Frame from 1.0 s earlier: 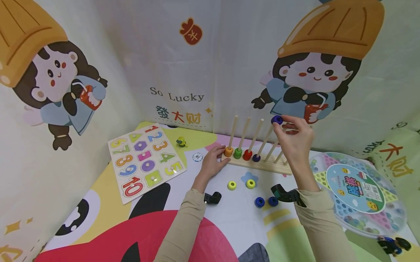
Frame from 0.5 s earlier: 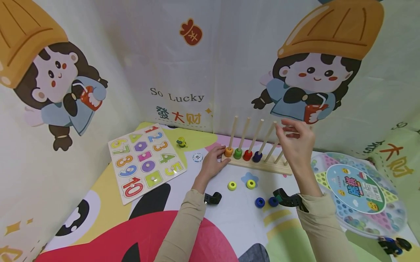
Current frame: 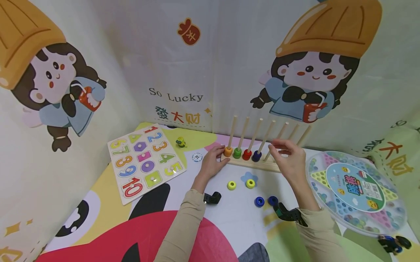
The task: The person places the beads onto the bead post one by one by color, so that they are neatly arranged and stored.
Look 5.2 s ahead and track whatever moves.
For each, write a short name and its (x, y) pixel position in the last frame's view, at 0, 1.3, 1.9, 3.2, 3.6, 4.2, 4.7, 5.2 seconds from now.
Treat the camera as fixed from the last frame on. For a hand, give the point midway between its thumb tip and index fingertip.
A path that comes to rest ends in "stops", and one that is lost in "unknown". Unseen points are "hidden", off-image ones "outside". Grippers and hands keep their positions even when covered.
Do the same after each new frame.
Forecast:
yellow bead: (250, 183) (251, 182) (268, 156) (265, 160) stops
yellow bead: (231, 185) (231, 185) (231, 185) (231, 185) (231, 185) (231, 185) (232, 183) (252, 165)
right hand: (273, 145) (251, 184) (270, 157) (286, 130) (268, 152) (234, 183) (231, 186) (252, 166)

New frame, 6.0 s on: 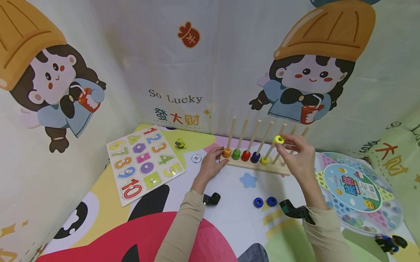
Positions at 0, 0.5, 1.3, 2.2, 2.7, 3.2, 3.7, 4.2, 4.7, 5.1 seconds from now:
yellow bead: (279, 140) (289, 123) (266, 158) stops
blue bead: (271, 202) (271, 202) (271, 202) (271, 201) (272, 200) (278, 181) (286, 164) (302, 137) (303, 122) (274, 162)
right hand: (280, 140) (293, 122) (288, 141) (270, 196) (271, 201) (279, 182) (288, 164) (306, 136) (307, 119) (303, 121)

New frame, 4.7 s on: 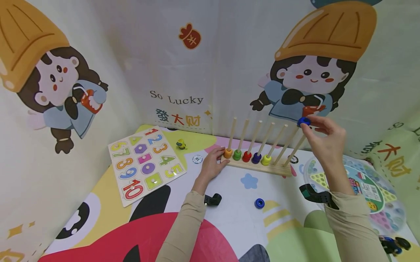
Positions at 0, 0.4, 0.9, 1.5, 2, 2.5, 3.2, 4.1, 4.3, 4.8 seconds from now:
blue bead: (304, 122) (275, 163) stops
blue bead: (259, 204) (259, 204) (259, 204) (259, 204) (259, 204) (259, 204) (260, 205) (275, 177) (285, 165) (304, 138)
right hand: (307, 120) (304, 122) (314, 135) (287, 171) (273, 186) (265, 194) (259, 204) (279, 178) (288, 165) (308, 137)

